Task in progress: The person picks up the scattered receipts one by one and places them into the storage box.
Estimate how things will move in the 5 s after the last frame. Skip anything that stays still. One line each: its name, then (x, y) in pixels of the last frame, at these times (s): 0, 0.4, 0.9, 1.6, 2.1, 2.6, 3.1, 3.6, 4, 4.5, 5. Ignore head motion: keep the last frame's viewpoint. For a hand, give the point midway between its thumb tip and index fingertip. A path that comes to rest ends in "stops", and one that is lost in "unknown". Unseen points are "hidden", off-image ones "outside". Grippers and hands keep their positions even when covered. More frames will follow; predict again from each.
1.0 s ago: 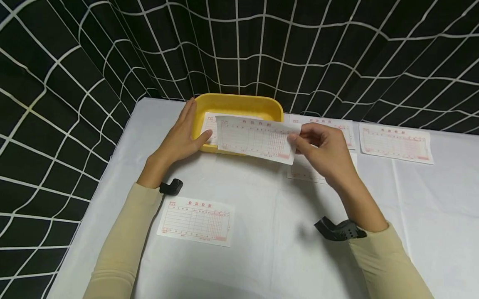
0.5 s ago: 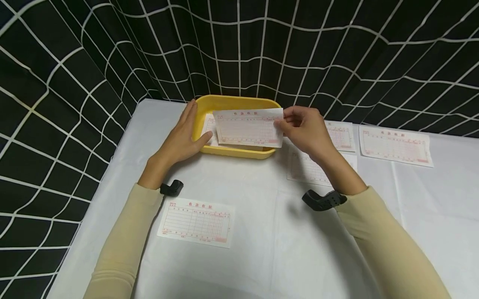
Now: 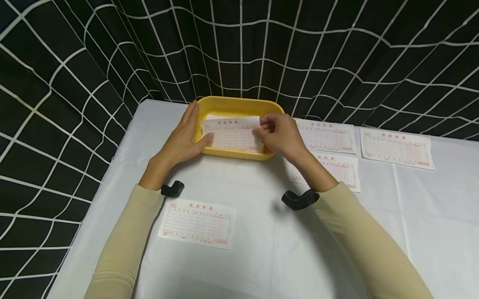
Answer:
white receipt with red print: (197, 223) (197, 223) (197, 223) (197, 223) (197, 223) (197, 223) (196, 224) (197, 226) (198, 226) (205, 212) (215, 203)
right hand: (266, 131) (267, 130) (259, 146) (241, 197) (234, 212) (233, 215) (233, 216) (237, 216) (240, 218) (246, 212) (252, 206)

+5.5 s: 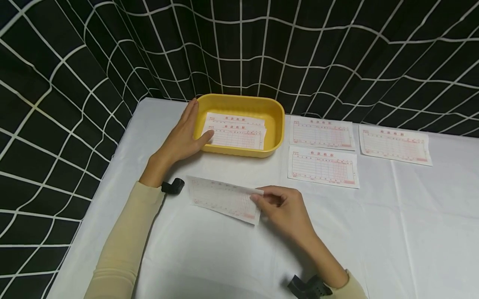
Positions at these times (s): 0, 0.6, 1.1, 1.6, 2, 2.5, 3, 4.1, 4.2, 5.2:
white receipt with red print: (224, 199) (246, 170) (258, 129) (249, 128) (240, 136) stops
right hand: (261, 193) (284, 161) (295, 126) (283, 123) (288, 121) (307, 126) (327, 140) (344, 161) stops

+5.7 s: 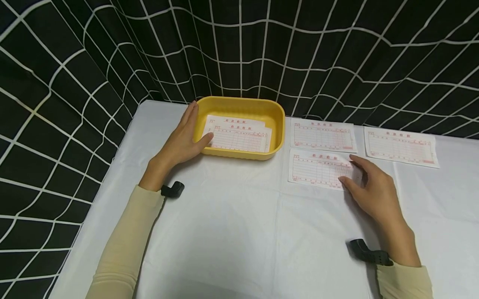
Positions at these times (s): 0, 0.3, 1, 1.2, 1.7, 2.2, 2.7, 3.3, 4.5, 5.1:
white receipt with red print: (323, 169) (325, 170) (333, 154) (331, 139) (280, 127) (244, 125) (230, 129) (231, 134) stops
right hand: (347, 166) (350, 167) (363, 157) (363, 146) (317, 127) (279, 121) (258, 119) (288, 117) (342, 132) (339, 135)

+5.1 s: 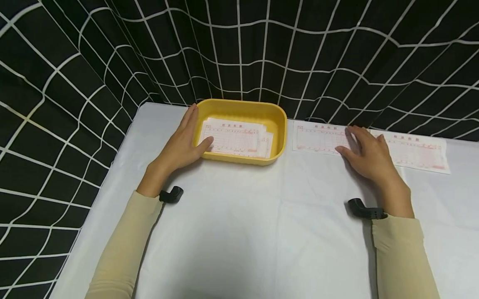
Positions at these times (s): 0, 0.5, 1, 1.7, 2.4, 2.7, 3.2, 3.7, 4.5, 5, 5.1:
white receipt with red print: (325, 138) (325, 138) (326, 137) (328, 138) (334, 130) (332, 112) (271, 123) (250, 127) (240, 143) stops
right hand: (343, 138) (344, 137) (346, 137) (355, 140) (365, 134) (363, 123) (308, 124) (285, 124) (314, 120) (349, 128) (356, 131)

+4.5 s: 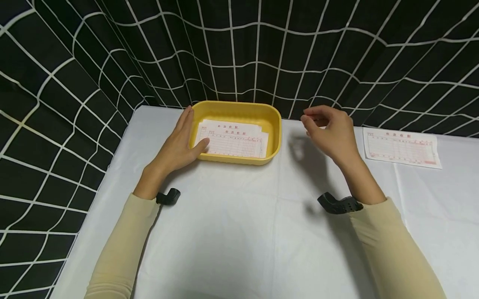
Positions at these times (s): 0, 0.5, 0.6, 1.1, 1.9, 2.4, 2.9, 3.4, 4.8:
white receipt with red print: (402, 148) (402, 148) (402, 148) (402, 148) (402, 148) (402, 148) (400, 146) (404, 149) (355, 143)
right hand: (307, 119) (342, 127) (349, 129) (376, 136) (410, 141) (414, 145) (418, 144) (424, 150) (388, 146)

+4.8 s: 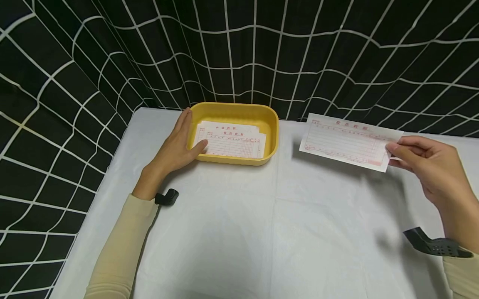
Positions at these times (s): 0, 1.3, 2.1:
white receipt with red print: (350, 143) (254, 124) (225, 132)
right hand: (384, 146) (289, 124) (260, 126)

